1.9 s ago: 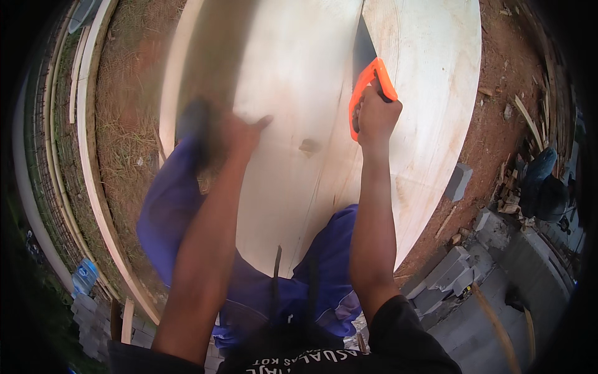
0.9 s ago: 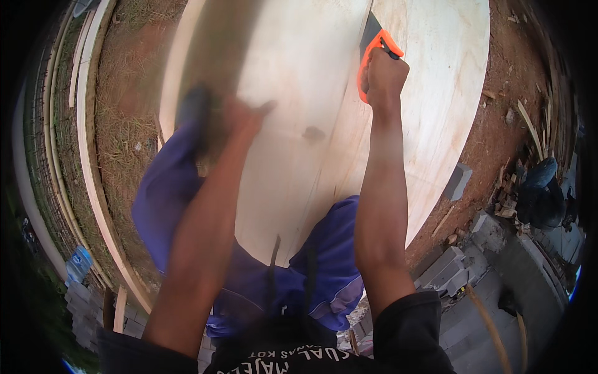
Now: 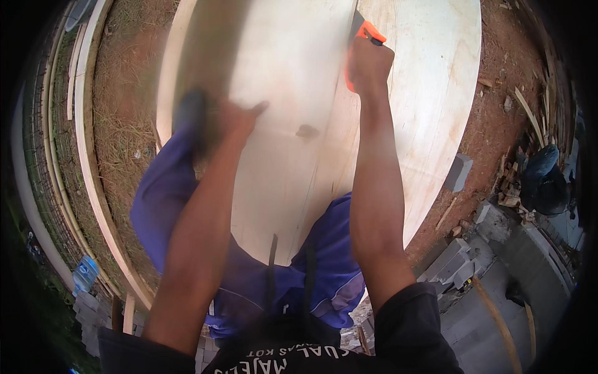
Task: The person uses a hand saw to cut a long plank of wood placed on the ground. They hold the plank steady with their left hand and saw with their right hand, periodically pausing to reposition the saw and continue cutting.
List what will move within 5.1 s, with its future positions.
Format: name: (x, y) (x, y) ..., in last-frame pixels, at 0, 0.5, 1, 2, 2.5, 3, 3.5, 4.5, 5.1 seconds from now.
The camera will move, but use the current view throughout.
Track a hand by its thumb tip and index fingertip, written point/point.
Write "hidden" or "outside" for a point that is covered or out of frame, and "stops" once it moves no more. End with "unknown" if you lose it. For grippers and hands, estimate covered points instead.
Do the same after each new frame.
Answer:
hand saw with orange handle: (360, 26) (364, 31) (361, 31) (351, 75) (349, 118) (347, 133) (349, 136) (350, 98) (356, 53)
right hand: (359, 48)/(367, 56) (363, 58)/(368, 69) (358, 56)/(365, 66) (350, 119)/(344, 114) (344, 167)/(341, 160) (345, 182)/(349, 154) (346, 183)/(349, 164) (351, 139)/(345, 127) (357, 83)/(362, 90)

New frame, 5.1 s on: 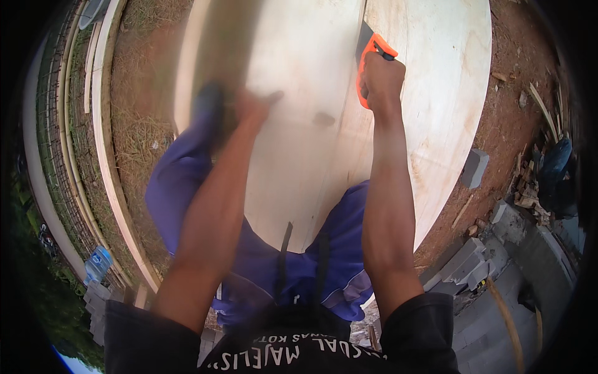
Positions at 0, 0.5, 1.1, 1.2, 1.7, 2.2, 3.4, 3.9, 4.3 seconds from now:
hand saw with orange handle: (367, 40) (365, 43) (362, 143) (364, 80) (361, 56) (366, 55) (351, 136) (355, 94) (353, 104)
left hand: (277, 95)/(248, 89) (274, 97)/(246, 92) (275, 98)/(247, 93) (273, 97)/(246, 93) (274, 98)/(245, 93) (272, 99)/(243, 94) (269, 102)/(239, 98) (271, 97)/(243, 93) (272, 97)/(242, 92)
right hand: (370, 69)/(374, 75) (365, 73)/(373, 84) (354, 201)/(352, 203) (362, 131)/(363, 141) (359, 101)/(360, 112) (362, 88)/(363, 99) (352, 180)/(348, 185) (355, 138)/(352, 143) (354, 158)/(352, 163)

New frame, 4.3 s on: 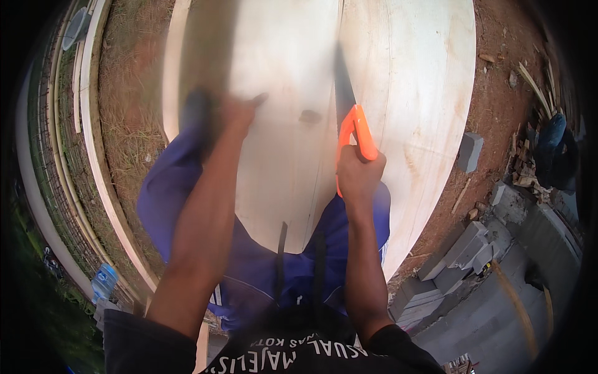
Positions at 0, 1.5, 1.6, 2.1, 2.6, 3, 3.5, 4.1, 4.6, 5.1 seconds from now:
hand saw with orange handle: (346, 100) (342, 95) (348, 174) (344, 180) (347, 146) (345, 167) (346, 118) (342, 110) (344, 160) (342, 184)
right hand: (350, 154)/(348, 160) (341, 142)/(343, 146) (341, 206)/(340, 190) (340, 214)/(341, 193) (343, 187)/(342, 184) (344, 198)/(342, 194) (344, 166)/(342, 167) (346, 152)/(345, 155) (343, 199)/(339, 197) (334, 224)/(330, 223)

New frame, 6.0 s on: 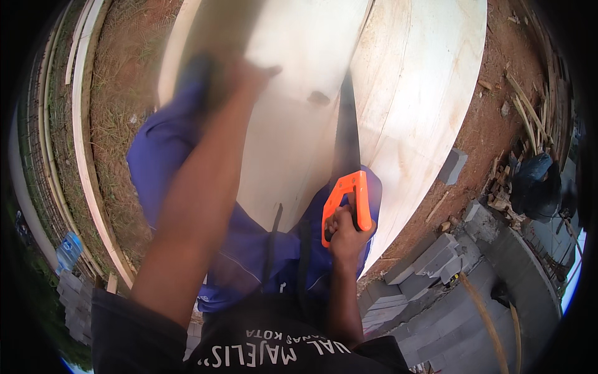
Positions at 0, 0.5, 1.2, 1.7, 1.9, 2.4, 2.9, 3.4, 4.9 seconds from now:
hand saw with orange handle: (348, 154) (346, 172) (351, 97) (345, 128) (347, 128) (321, 130) (354, 160) (385, 232) (409, 189)
left hand: (275, 68)/(244, 61) (275, 67)/(244, 63) (281, 70)/(249, 63) (278, 69)/(243, 63) (276, 68)/(241, 61) (279, 70)/(246, 62) (278, 69)/(243, 57) (313, 58)/(281, 52) (300, 222)/(294, 212)
right hand: (341, 193)/(339, 188) (342, 203)/(345, 192) (348, 143)/(344, 135) (340, 164)/(341, 166) (344, 174)/(343, 168) (315, 189)/(311, 185) (344, 211)/(343, 218) (367, 299)/(368, 287) (376, 216)/(394, 202)

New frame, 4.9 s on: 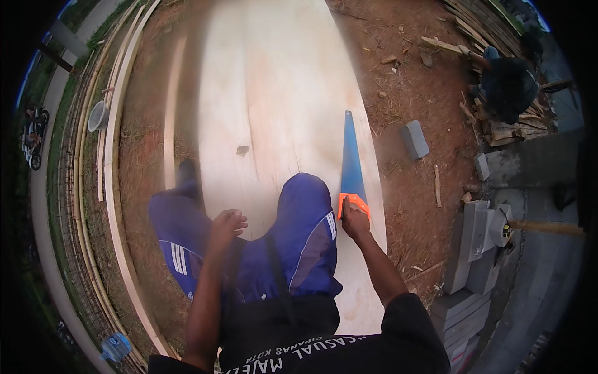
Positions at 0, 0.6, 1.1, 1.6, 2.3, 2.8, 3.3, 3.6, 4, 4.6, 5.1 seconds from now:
hand saw with orange handle: (352, 173) (296, 170) (277, 184) (279, 178) (277, 169) (264, 175) (312, 182) (303, 185) (303, 184) (295, 181) (299, 126)
left hand: (235, 211)/(239, 214) (252, 202)/(256, 196) (231, 206)/(237, 197) (238, 214)/(237, 207) (237, 232)/(235, 222) (224, 213)/(227, 210) (180, 226)/(174, 233) (175, 242)/(171, 248) (172, 245)/(172, 246) (199, 279)/(198, 279) (296, 332)/(301, 335)
right hand: (344, 214)/(348, 191) (342, 226)/(333, 200) (355, 247)/(340, 233) (348, 241)/(334, 233) (336, 242)/(328, 237) (335, 241)/(333, 246) (350, 218)/(351, 223) (333, 211)/(333, 215) (318, 208)/(319, 213) (324, 196)/(321, 198) (313, 134)/(315, 138)

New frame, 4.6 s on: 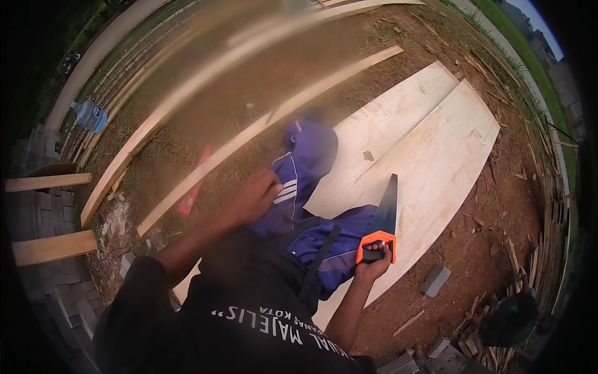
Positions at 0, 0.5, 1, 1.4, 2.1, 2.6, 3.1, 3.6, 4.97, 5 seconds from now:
hand saw with orange handle: (385, 217) (427, 194) (411, 232) (403, 224) (352, 277) (360, 270) (367, 202) (363, 198) (360, 185) (361, 186)
left hand: (275, 188)/(270, 187) (229, 293)/(226, 298) (248, 231)/(249, 233) (196, 184)/(197, 189) (230, 162)/(231, 164) (282, 152)/(282, 155) (303, 177)/(299, 171) (312, 173)/(309, 159) (310, 174)/(297, 166) (310, 175)/(297, 167)
right hand: (388, 245)/(385, 244) (428, 208)/(425, 211) (390, 261)/(407, 248) (381, 264)/(402, 256) (322, 308)/(344, 299) (340, 298)/(344, 300) (350, 226)/(356, 221) (345, 216)/(357, 212) (356, 195)/(354, 192) (358, 195)/(355, 193)

